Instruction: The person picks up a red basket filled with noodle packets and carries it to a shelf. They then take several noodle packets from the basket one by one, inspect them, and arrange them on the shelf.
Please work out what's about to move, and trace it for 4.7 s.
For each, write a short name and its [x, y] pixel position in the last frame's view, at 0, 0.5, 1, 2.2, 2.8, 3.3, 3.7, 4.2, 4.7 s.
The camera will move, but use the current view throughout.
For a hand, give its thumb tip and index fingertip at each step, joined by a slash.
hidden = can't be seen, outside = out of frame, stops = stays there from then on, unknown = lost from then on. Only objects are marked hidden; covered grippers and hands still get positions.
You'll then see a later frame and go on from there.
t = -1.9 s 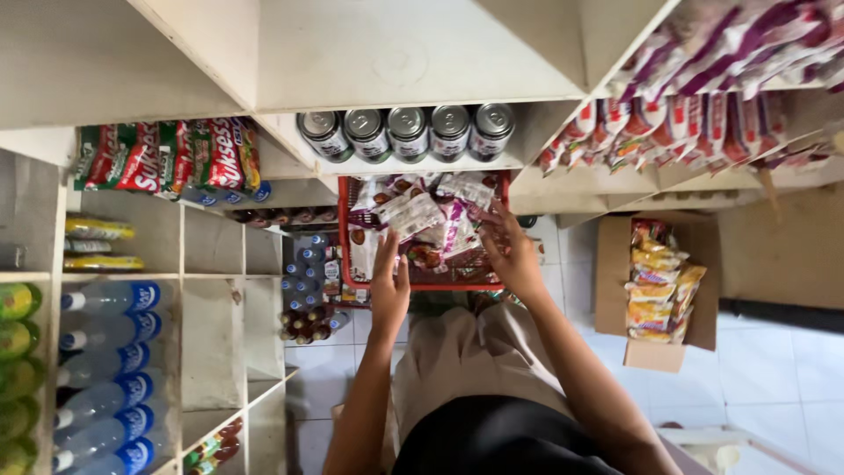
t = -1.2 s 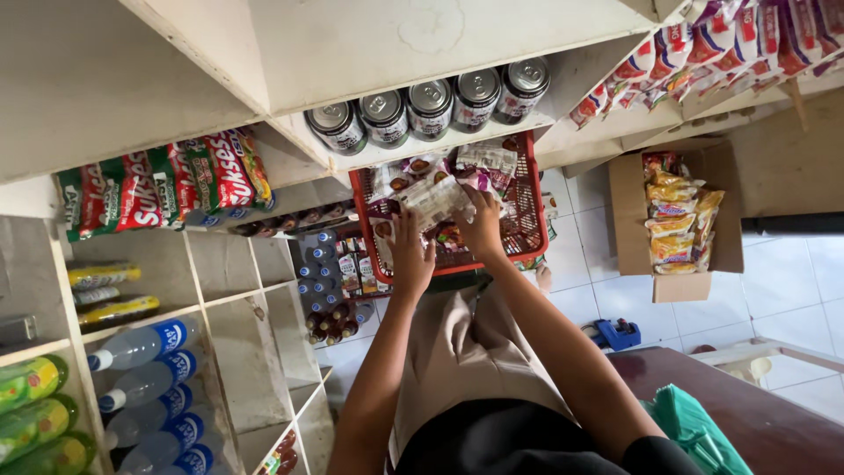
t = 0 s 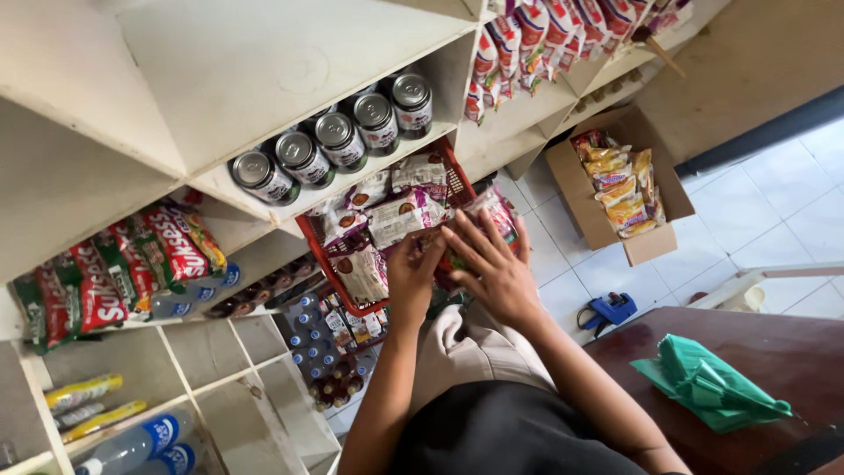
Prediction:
purple Indomie Rendang noodle packet: [472, 231] [446, 240] [461, 245] [427, 244] [462, 199] [508, 220] [588, 210] [695, 166] [783, 126]
left hand: [442, 242]/[441, 233] [424, 243]/[424, 237] [427, 237]/[430, 232] [396, 220]/[399, 214] [408, 212]/[396, 181] [477, 212]/[474, 186] [565, 179]/[563, 156] [658, 117]/[660, 122] [743, 81]/[745, 84]
right hand: [459, 267]/[453, 230] [459, 277]/[445, 227] [490, 227]/[494, 193] [467, 224]/[468, 183] [481, 217]/[472, 205] [568, 238]/[566, 201] [644, 219]/[634, 213] [741, 173]/[732, 169] [824, 141]/[797, 137]

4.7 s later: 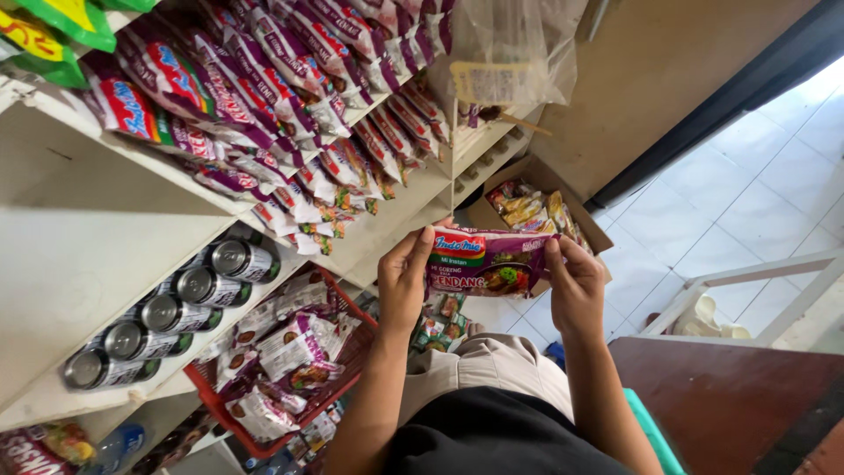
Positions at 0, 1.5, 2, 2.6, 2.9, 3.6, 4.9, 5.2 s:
purple Indomie Rendang noodle packet: [487, 261] [517, 208] [504, 220] [503, 218] [478, 220] [474, 221] [312, 172] [231, 112]
left hand: [428, 234]/[447, 223] [478, 196]/[473, 177] [457, 200]/[463, 194] [475, 204]/[476, 198] [439, 207]/[442, 200] [414, 211]/[422, 194] [330, 221]/[306, 214] [297, 180]/[258, 170]
right hand: [553, 245]/[535, 241] [575, 181]/[557, 188] [552, 189]/[530, 191] [532, 191]/[532, 161] [518, 195]/[518, 183] [523, 176]/[510, 183] [372, 244]/[358, 176] [309, 219]/[275, 124]

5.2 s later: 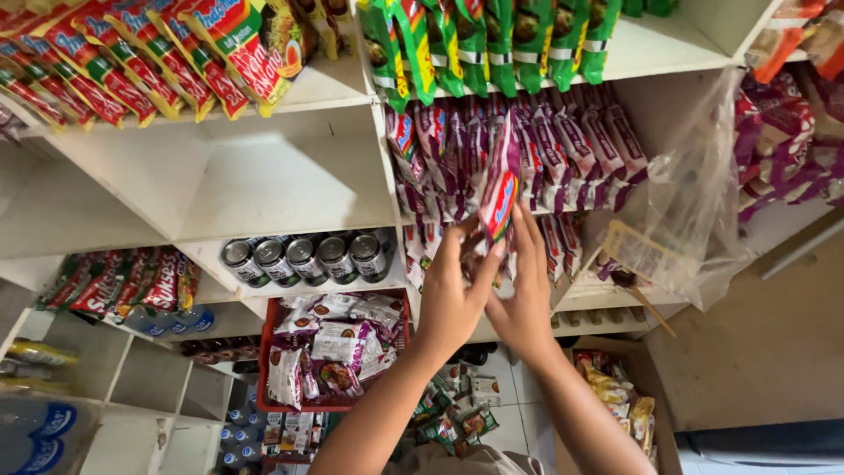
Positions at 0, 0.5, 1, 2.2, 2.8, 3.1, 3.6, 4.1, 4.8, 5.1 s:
purple Indomie Rendang noodle packet: [500, 185] [466, 136] [460, 132] hidden hidden hidden hidden hidden hidden hidden
purple Indomie Rendang noodle packet: [283, 375] [283, 375] [283, 375] [283, 375] [295, 329] [306, 333] [336, 339] [402, 361] [419, 412] [420, 426]
left hand: [501, 250]/[482, 224] [473, 212]/[455, 166] [461, 201]/[453, 158] [287, 348]/[287, 322] [295, 357]/[290, 328] [299, 361]/[299, 327] [325, 335]/[346, 336] [390, 368]/[400, 358] [403, 400]/[430, 384] [406, 399]/[427, 393]
right hand: [478, 274]/[520, 210] [475, 191]/[487, 154] [469, 182]/[481, 138] [346, 326]/[345, 297] [305, 347]/[320, 329] [319, 349]/[329, 343] [347, 376]/[344, 350] [391, 389]/[414, 356] [447, 453]/[460, 442] [448, 461]/[464, 452]

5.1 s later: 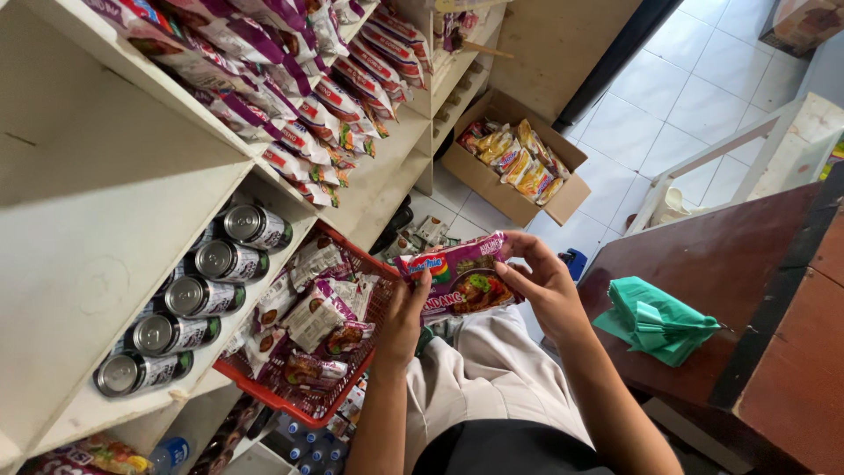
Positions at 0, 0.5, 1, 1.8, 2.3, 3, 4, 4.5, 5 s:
purple Indomie Rendang noodle packet: [456, 278] [474, 298] [427, 313] [423, 289] [470, 280] [510, 277] [472, 274] [464, 282] [451, 286]
left hand: [424, 278]/[429, 258] [438, 281]/[447, 265] [364, 286]/[401, 273] [469, 305]/[453, 254] [488, 300]/[471, 248] [452, 286]/[453, 258] [418, 286]/[430, 271] [408, 299]/[426, 281] [404, 287]/[410, 280]
right hand: [502, 268]/[503, 249] [519, 280]/[518, 269] [497, 290]/[496, 284] [489, 280]/[487, 274] [526, 276]/[523, 269] [578, 270]/[575, 268] [512, 293]/[517, 286] [508, 282]/[494, 262] [515, 280]/[492, 271]

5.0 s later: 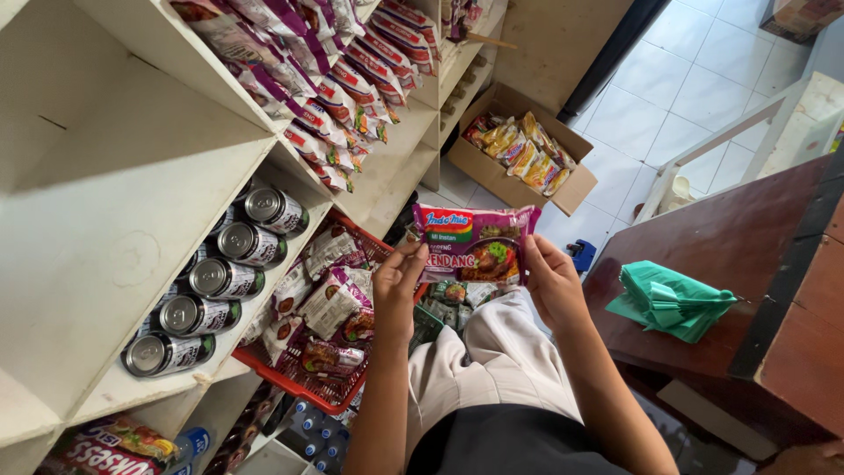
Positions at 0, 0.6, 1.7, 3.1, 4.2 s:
purple Indomie Rendang noodle packet: [473, 244] [474, 241] [481, 230] outside hidden
left hand: [425, 252]/[429, 246] [457, 251]/[439, 221] [423, 208]/[442, 200] outside [383, 161]/[323, 153]
right hand: [533, 241]/[511, 235] [528, 239]/[509, 244] [539, 210]/[518, 213] outside [370, 89]/[356, 46]

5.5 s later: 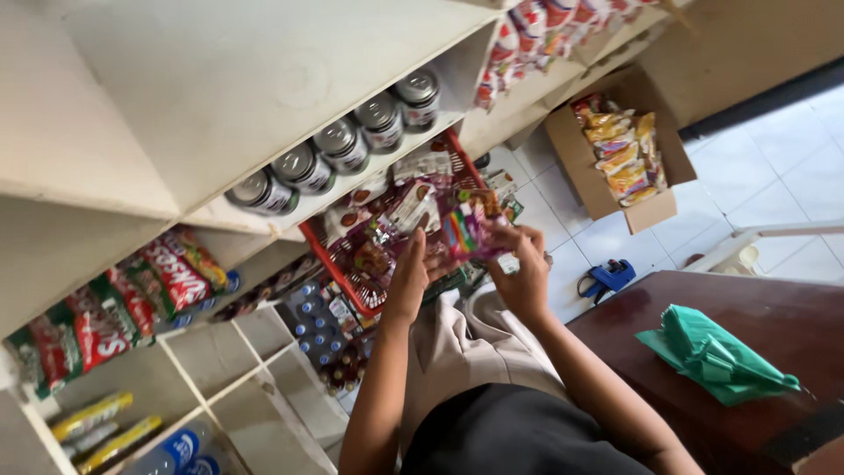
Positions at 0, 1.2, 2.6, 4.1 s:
purple Indomie Rendang noodle packet: [472, 227] [578, 271] [601, 275] [631, 281]
left hand: [420, 236]/[429, 220] [579, 285]/[579, 223] [568, 237]/[578, 244] [652, 306]/[673, 251]
right hand: [488, 257]/[495, 229] [579, 272]/[608, 218] [681, 292]/[665, 279] [693, 299]/[698, 297]

